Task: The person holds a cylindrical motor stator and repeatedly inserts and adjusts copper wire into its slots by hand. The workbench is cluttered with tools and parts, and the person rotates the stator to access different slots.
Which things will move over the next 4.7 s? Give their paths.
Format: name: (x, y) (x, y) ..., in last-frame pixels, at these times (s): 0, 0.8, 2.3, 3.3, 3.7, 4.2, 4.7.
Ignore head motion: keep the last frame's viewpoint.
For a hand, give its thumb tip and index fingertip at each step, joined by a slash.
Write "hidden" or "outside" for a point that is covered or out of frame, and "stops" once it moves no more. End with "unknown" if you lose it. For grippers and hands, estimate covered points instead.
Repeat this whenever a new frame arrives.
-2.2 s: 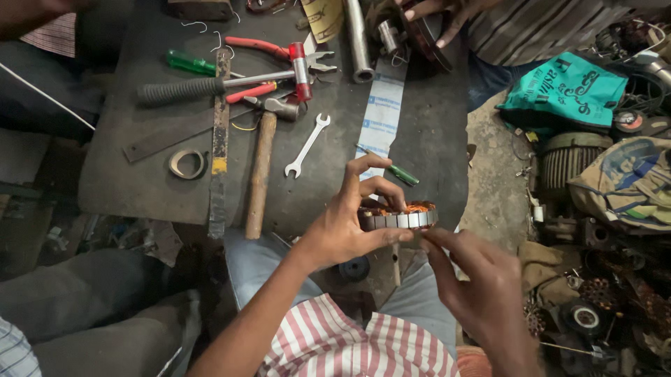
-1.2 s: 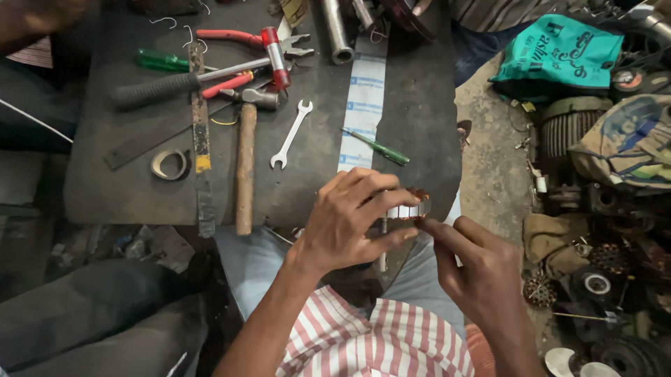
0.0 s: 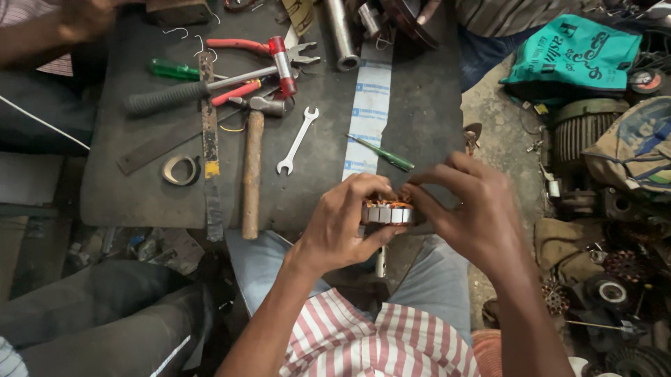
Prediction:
left hand: (404, 231)/(382, 185) (407, 225)/(369, 150) (407, 220)/(399, 196) (412, 235)/(374, 175) (405, 234)/(366, 159) stops
right hand: (416, 194)/(419, 181) (431, 187)/(437, 175) (431, 217)/(440, 206) (412, 177)/(422, 165) (408, 172)/(421, 165) (425, 236)/(426, 219) (434, 236)/(433, 220)

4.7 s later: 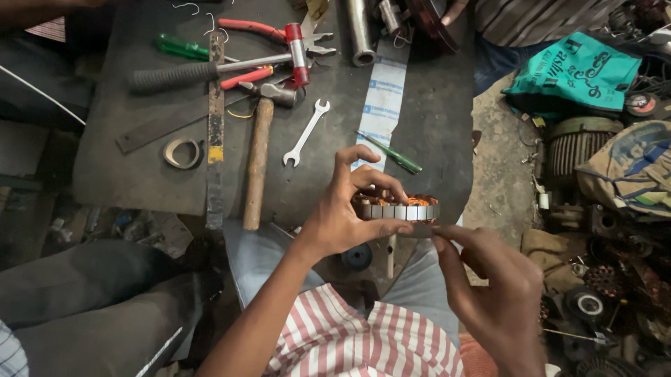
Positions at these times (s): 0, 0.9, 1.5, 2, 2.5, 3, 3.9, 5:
left hand: (406, 232)/(373, 160) (407, 226)/(405, 185) (407, 227)/(401, 192) (404, 231)/(395, 194) (412, 235)/(379, 175) (412, 235)/(375, 145) (407, 220)/(376, 163) (415, 227)/(390, 191)
right hand: (440, 241)/(441, 226) (445, 229)/(455, 223) (438, 223)/(448, 211) (426, 205)/(441, 191) (415, 189)/(427, 178) (409, 184)/(423, 176) (428, 251)/(422, 233) (454, 223)/(459, 207)

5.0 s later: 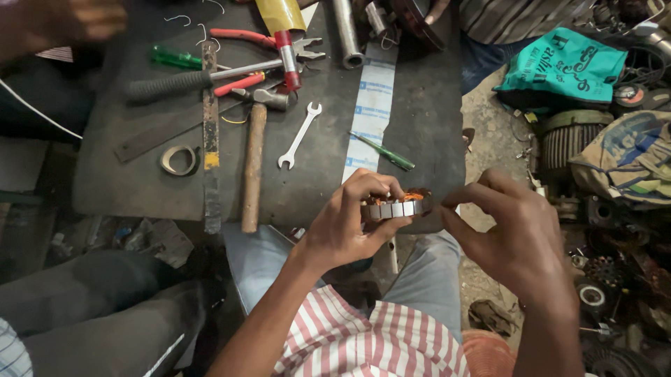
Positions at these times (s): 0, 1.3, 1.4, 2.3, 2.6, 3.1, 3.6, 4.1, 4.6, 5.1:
left hand: (409, 221)/(382, 186) (413, 231)/(376, 161) (414, 229)/(376, 161) (406, 223)/(384, 175) (406, 223)/(383, 170) (410, 225)/(397, 193) (409, 225)/(395, 193) (411, 232)/(378, 186) (408, 229)/(372, 158) (406, 234)/(373, 165)
right hand: (446, 216)/(451, 200) (412, 181)/(420, 169) (416, 181)/(425, 167) (425, 245)/(419, 229) (433, 246)/(425, 231) (446, 212)/(459, 198) (437, 199)/(446, 184) (421, 187)/(434, 175) (410, 190)/(431, 182) (430, 204)/(432, 191)

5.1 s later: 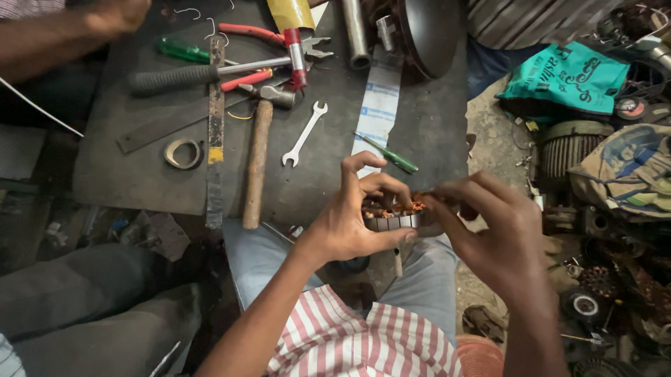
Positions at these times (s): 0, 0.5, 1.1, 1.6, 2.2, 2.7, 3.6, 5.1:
copper-wound motor stator: (396, 217) (395, 207) (400, 208) (402, 199) (405, 208) (400, 208) (398, 211) (395, 206)
left hand: (409, 235)/(378, 166) (408, 227)/(373, 163) (399, 210)/(412, 182) (415, 222)/(401, 176) (417, 225)/(402, 191) (414, 224)/(401, 191) (415, 229)/(376, 156) (405, 225)/(381, 167)
right hand: (433, 206)/(436, 193) (430, 245)/(424, 223) (417, 261)/(408, 236) (459, 260)/(456, 240) (459, 207)/(470, 191) (426, 187)/(434, 170) (420, 185)/(442, 173) (425, 264)/(408, 237)

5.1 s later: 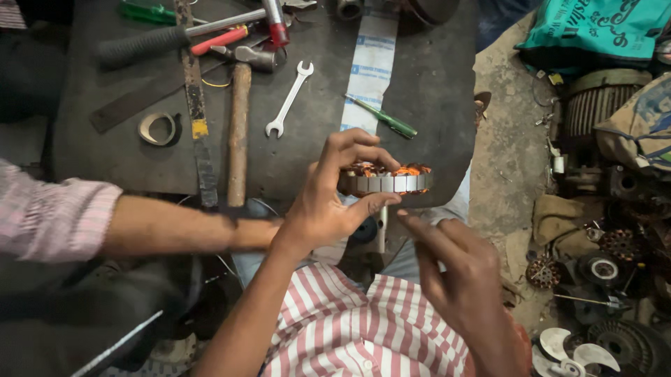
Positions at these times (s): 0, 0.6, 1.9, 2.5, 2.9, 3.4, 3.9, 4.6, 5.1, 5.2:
copper-wound motor stator: (387, 181) (390, 182) (387, 182) (384, 187) (390, 197) (386, 193) (392, 190) (392, 183) (395, 191) (396, 194)
left hand: (398, 201)/(371, 139) (398, 200)/(389, 169) (394, 199)/(378, 164) (397, 203)/(377, 159) (404, 221)/(366, 117) (400, 211)/(368, 119) (401, 210)/(376, 126) (406, 204)/(386, 132) (408, 223)/(405, 185) (409, 222)/(410, 188)
right hand: (423, 241)/(404, 214) (435, 180)/(445, 169) (429, 182)/(444, 176) (410, 172)/(422, 157) (396, 165)/(410, 151) (425, 179)/(430, 166) (419, 209)/(413, 197) (419, 237)/(408, 212) (428, 232)/(422, 209) (428, 234)/(424, 211)

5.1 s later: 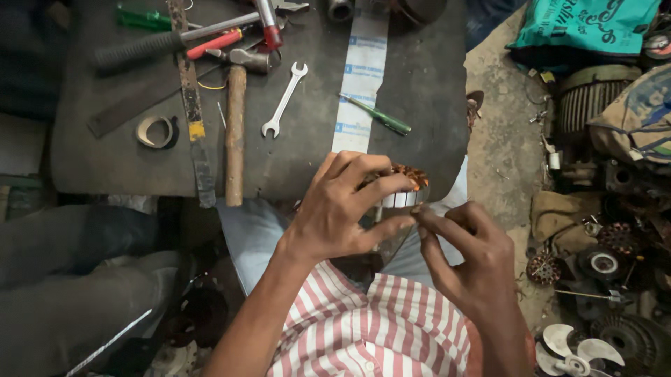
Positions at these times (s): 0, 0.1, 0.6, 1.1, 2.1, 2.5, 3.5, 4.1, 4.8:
left hand: (407, 223)/(403, 186) (408, 222)/(408, 188) (403, 213)/(407, 182) (409, 216)/(399, 172) (414, 202)/(373, 135) (406, 211)/(378, 141) (401, 206)/(389, 163) (403, 212)/(392, 170) (413, 227)/(375, 150)
right hand: (427, 232)/(421, 209) (428, 233)/(423, 211) (440, 200)/(445, 185) (431, 176)/(437, 166) (422, 202)/(423, 187) (431, 228)/(415, 200) (436, 196)/(448, 183) (431, 180)/(435, 168) (417, 143)/(435, 142)

